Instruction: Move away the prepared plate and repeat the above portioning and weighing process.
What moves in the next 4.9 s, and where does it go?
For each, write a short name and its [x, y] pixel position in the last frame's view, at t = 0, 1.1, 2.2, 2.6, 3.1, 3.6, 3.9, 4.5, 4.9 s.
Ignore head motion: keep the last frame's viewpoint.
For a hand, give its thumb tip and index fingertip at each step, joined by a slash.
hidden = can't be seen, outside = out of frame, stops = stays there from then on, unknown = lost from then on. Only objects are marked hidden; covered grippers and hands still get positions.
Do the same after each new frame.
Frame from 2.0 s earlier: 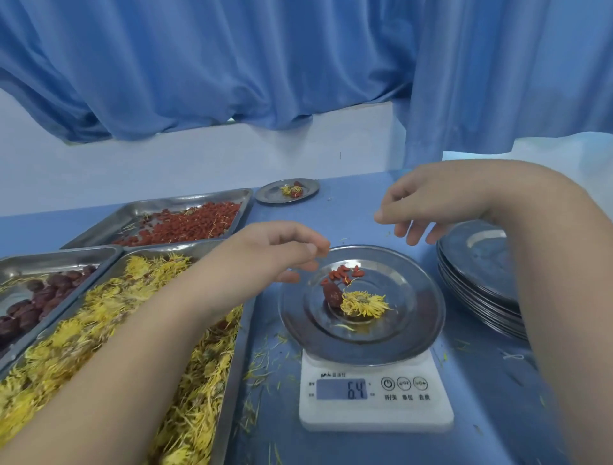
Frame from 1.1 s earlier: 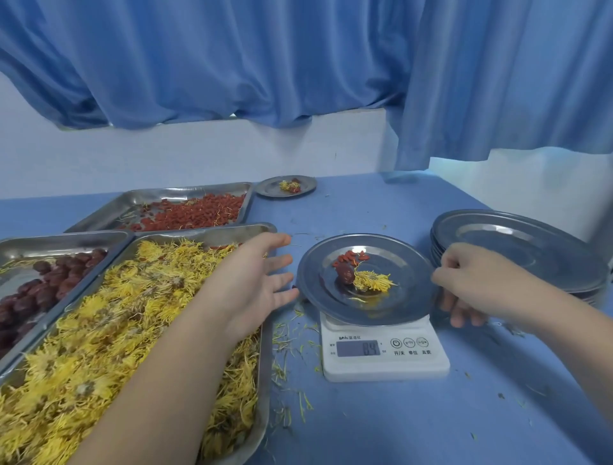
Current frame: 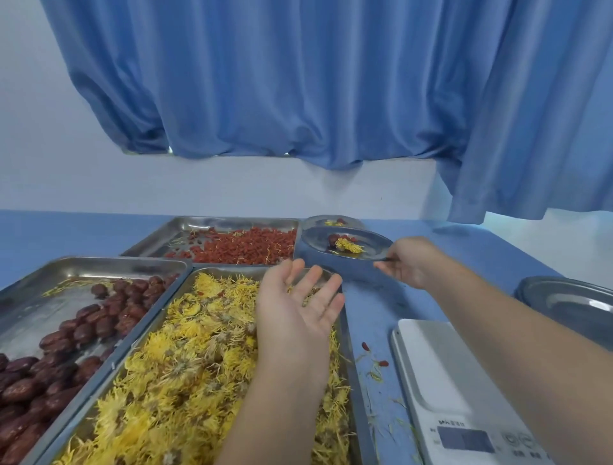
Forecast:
small steel plate with tea ingredients: [348, 244] [335, 252] stops
small round steel plate: [582, 312] [582, 312] [582, 312] [598, 321] [588, 305] [601, 321] [600, 322] [596, 320] [588, 323]
left hand: [294, 260]/[310, 256] [281, 256]/[305, 250] [395, 299]/[409, 304] [396, 301]/[409, 307] [396, 301]/[409, 307] [397, 303]/[411, 309] stops
right hand: [389, 259]/[383, 254] [355, 249]/[352, 252] outside/[595, 357] [604, 364]/[591, 342] outside [602, 359]/[608, 359] outside outside outside/[612, 353]

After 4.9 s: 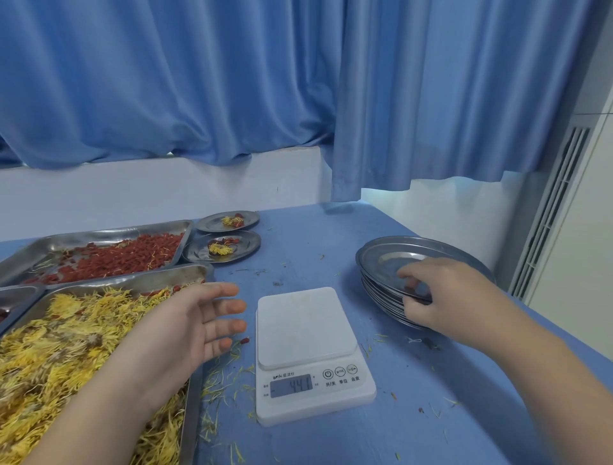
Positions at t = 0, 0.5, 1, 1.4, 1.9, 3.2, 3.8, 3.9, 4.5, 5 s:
small round steel plate: [412, 268] [413, 266] [411, 273] [413, 261] [415, 269] [397, 256] [306, 281] [286, 288] [304, 306] [301, 312]
left hand: [222, 285]/[239, 289] [222, 284]/[239, 289] [224, 286]/[240, 289] [224, 283]/[241, 289] [234, 286]/[250, 290] [350, 252]/[375, 279] [270, 279]/[277, 276] [248, 292]/[256, 285] [240, 312]/[227, 295] [216, 299]/[222, 296]
right hand: [406, 297]/[403, 288] [399, 289]/[401, 282] [400, 297]/[425, 313] [406, 274]/[418, 288] [396, 299]/[414, 304] [412, 256]/[409, 266] [385, 266]/[375, 266] [376, 276]/[369, 269] [357, 310]/[359, 299] [354, 318]/[374, 334]

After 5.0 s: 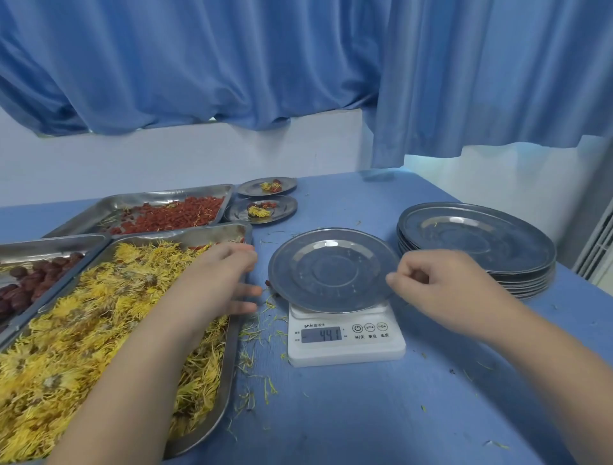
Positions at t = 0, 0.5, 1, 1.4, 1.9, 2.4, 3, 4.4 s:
dried yellow chrysanthemum flower: hidden hidden hidden hidden hidden hidden [158, 268] [321, 277]
left hand: [253, 249]/[259, 248] [218, 267]/[240, 265] [223, 268]/[245, 266] [223, 272]/[244, 273] [225, 268]/[243, 271] [186, 247]/[199, 237] [158, 272]/[175, 257] [203, 243]/[213, 244]
right hand: [388, 276]/[408, 294] [383, 340]/[374, 322] [382, 333]/[378, 334] [384, 328]/[416, 322] [355, 303]/[395, 313] [343, 301]/[351, 309] [339, 301]/[361, 303] [303, 305]/[332, 317]

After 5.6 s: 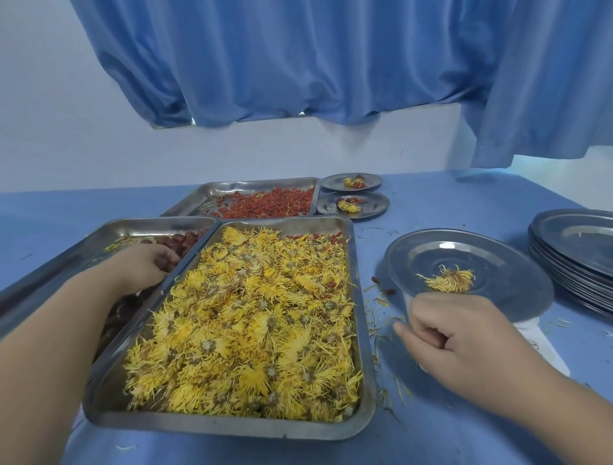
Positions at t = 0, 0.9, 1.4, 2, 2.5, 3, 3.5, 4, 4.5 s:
dried red date: [169, 263] [242, 219] [418, 253] [423, 259] [427, 263] stops
left hand: [155, 276]/[178, 265] [252, 225]/[248, 218] [426, 252]/[422, 252] [332, 200]/[331, 211] [276, 194]/[272, 202] [292, 210]/[292, 209] [300, 214]/[287, 221] [282, 222]/[281, 225] [280, 217]/[282, 222]
right hand: [399, 324]/[448, 339] [427, 299]/[488, 315] [487, 259]/[547, 281] [426, 251]/[479, 259] [400, 207]/[428, 211] [420, 195]/[443, 203] [422, 198]/[445, 206] [426, 195]/[446, 204] [427, 195]/[449, 204]

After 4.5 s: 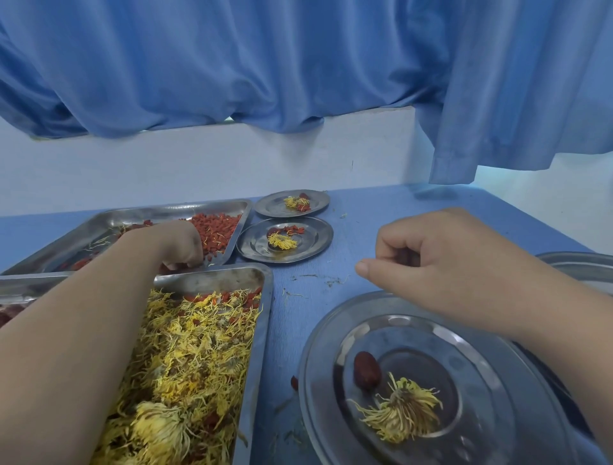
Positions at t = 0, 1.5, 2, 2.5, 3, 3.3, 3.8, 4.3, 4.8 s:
small round steel plate: [419, 388] [419, 388] [419, 388] [419, 388] [419, 388] [420, 395] [398, 326] [365, 229] [368, 218]
dried yellow chrysanthemum flower: [401, 408] [401, 408] [401, 408] [401, 408] [401, 408] [399, 412] [381, 339] [352, 235] [359, 222]
dried red date: [366, 370] [366, 370] [366, 370] [366, 370] [366, 370] [368, 371] [342, 313] [329, 227] [343, 216]
pinch of red goji berries: [193, 263] [407, 350] [408, 360] [408, 360] [408, 360] [405, 361] [382, 301] [364, 223] [372, 213]
left hand: [190, 260]/[192, 268] [402, 322]/[410, 308] [399, 295]/[408, 300] [408, 312]/[417, 315] [322, 284]/[330, 279] [338, 306]/[335, 304] [305, 246]/[304, 252] [201, 193]/[231, 195] [206, 156]/[237, 164]
right hand: [359, 264]/[397, 275] [480, 158]/[522, 202] [561, 205]/[564, 243] outside [572, 427]/outside [551, 439]/[579, 457] [522, 372]/[537, 369] [410, 248]/[400, 237] [389, 226]/[388, 221]

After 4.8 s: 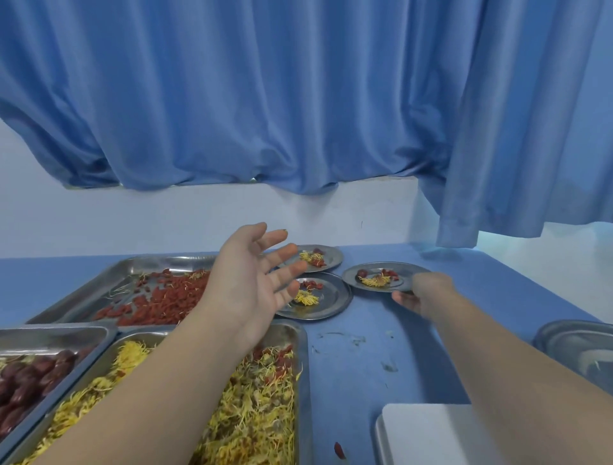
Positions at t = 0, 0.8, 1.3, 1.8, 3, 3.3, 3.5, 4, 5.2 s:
small round steel plate: [386, 277] [370, 255] [388, 265] stops
small round steel plate: [594, 361] [594, 361] [594, 361] [594, 361] [607, 370] [594, 366] [588, 355] [422, 409] [416, 401]
dried yellow chrysanthemum flower: [377, 281] [364, 260] [381, 269] stops
dried red date: [361, 274] [352, 253] [367, 263] stops
pinch of red goji berries: [389, 273] [372, 253] [389, 261] stops
left hand: [268, 226]/[291, 233] [288, 228]/[311, 234] [384, 284]/[406, 292] [346, 392]/[369, 388] [324, 442]/[353, 442] [328, 443]/[353, 442] [324, 443]/[353, 443] [317, 443]/[349, 455] [324, 445]/[353, 454]
right hand: [406, 286]/[404, 281] [383, 262]/[382, 256] [498, 273]/[489, 262] outside outside outside outside outside outside

